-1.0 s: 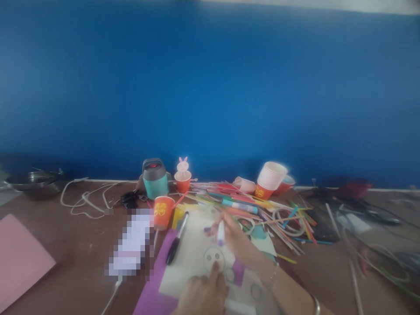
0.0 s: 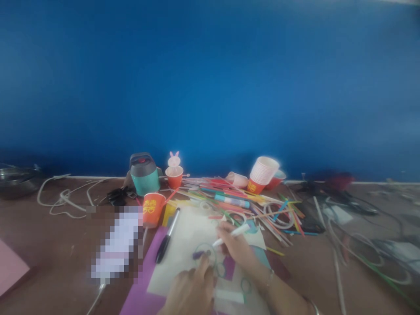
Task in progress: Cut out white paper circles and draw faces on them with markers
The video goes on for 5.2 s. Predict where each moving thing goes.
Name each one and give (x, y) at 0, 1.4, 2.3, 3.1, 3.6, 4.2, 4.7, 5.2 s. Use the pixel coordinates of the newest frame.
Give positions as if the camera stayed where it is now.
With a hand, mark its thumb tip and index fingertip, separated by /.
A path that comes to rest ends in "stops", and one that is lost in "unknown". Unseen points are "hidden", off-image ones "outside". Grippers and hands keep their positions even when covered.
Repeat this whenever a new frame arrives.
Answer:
white marker with purple end: (232, 234) (235, 232) (229, 238) (237, 237) (232, 240) (232, 242) (223, 240) (220, 251)
purple marker cap: (198, 255) (198, 255) (186, 240) (198, 242) (202, 245) (204, 251) (202, 249) hidden
white marker with green end: (229, 296) (222, 308) (200, 252) (208, 260) (210, 269) (212, 286) (212, 277) (214, 286)
left hand: (202, 284)/(210, 273) (224, 302)/(217, 296) (177, 251)/(184, 241) (186, 251)/(197, 241) (197, 252)/(203, 246) (197, 257)/(208, 248) (203, 255)/(209, 246) (201, 259)/(210, 257)
right hand: (215, 228)/(221, 240) (219, 221)/(223, 238) (217, 235)/(216, 243) (218, 231)/(222, 238) (214, 239)/(216, 243) (215, 244)/(218, 248) (228, 229)/(221, 241) (226, 242)/(215, 252)

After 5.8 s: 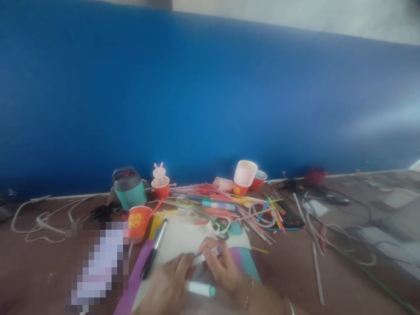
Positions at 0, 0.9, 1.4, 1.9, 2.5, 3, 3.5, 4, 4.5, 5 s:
white marker with purple end: (203, 257) (195, 246) (198, 250) (201, 253) (201, 253) (198, 247) (200, 246) (202, 249) stops
white marker with green end: (199, 289) (188, 275) (190, 279) (195, 274) (196, 278) (195, 270) (197, 274) (202, 278) stops
white paper sheet with cutouts: (180, 242) (180, 242) (180, 242) (180, 242) (180, 242) (176, 245) (173, 253) stops
white-handled scissors: (217, 223) (208, 219) (206, 221) (209, 223) (205, 230) (205, 231) (206, 238) (207, 235) (207, 235) (216, 225)
left hand: (187, 269)/(196, 266) (181, 260)/(185, 252) (184, 263)/(191, 253) (183, 270)/(195, 259) (185, 266)/(195, 260) (179, 263)/(189, 256) (177, 269)/(188, 259) (182, 269)/(192, 264) (179, 273)/(191, 265) (183, 267)/(191, 262)
right hand: (202, 249)/(201, 262) (210, 227)/(209, 215) (206, 235)/(200, 222) (212, 233)/(205, 220) (208, 248)/(200, 234) (208, 248)/(204, 230) (206, 259)/(203, 237) (208, 248)/(205, 238) (211, 247)/(209, 241) (221, 229)/(211, 216)

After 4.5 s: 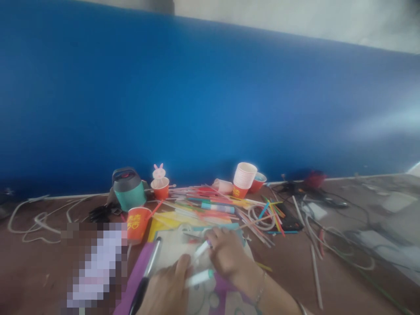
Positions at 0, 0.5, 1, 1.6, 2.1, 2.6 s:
white marker with purple end: (200, 250) (202, 251) (202, 253) (170, 235) (191, 250) (204, 241)
white marker with green end: (199, 278) (200, 280) (193, 278) (160, 255) (180, 270) (166, 250)
white-handled scissors: (206, 237) (215, 228) (217, 224) stops
left hand: (178, 276)/(189, 267) (182, 270)/(190, 265) (182, 285)/(199, 258) (170, 248)/(173, 245) (188, 260)/(192, 244) (179, 247)/(178, 247)
right hand: (210, 249)/(208, 243) (220, 231)/(211, 218) (190, 258)/(181, 253) (235, 201)/(221, 206) (186, 258)/(180, 261) (207, 222)/(206, 235)

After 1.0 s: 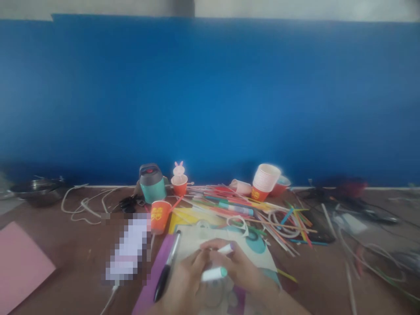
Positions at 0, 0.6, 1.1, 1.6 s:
white marker with purple end: (222, 251) (190, 230) (212, 246) (225, 239)
white marker with green end: (213, 274) (181, 247) (201, 264) (187, 243)
left hand: (202, 278)/(219, 256) (191, 242)/(192, 239) (209, 256)/(212, 241) (199, 242)/(198, 242)
right hand: (211, 254)/(202, 248) (258, 203)/(242, 207) (208, 253)/(202, 255) (229, 222)/(226, 234)

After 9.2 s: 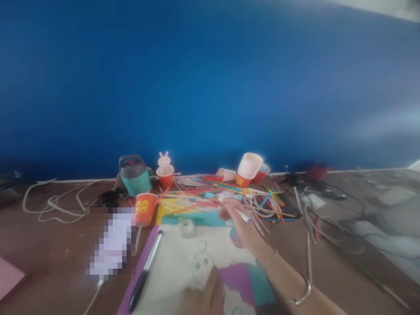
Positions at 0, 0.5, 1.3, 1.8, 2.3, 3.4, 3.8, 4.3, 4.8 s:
white marker with purple end: (239, 214) (208, 225) (225, 229) (222, 241) stops
right hand: (227, 206)/(221, 209) (208, 220)/(198, 226) (213, 223)/(211, 231) (206, 238)/(210, 244) (208, 239)/(215, 246) (210, 236)/(217, 243) (208, 240)/(216, 246) stops

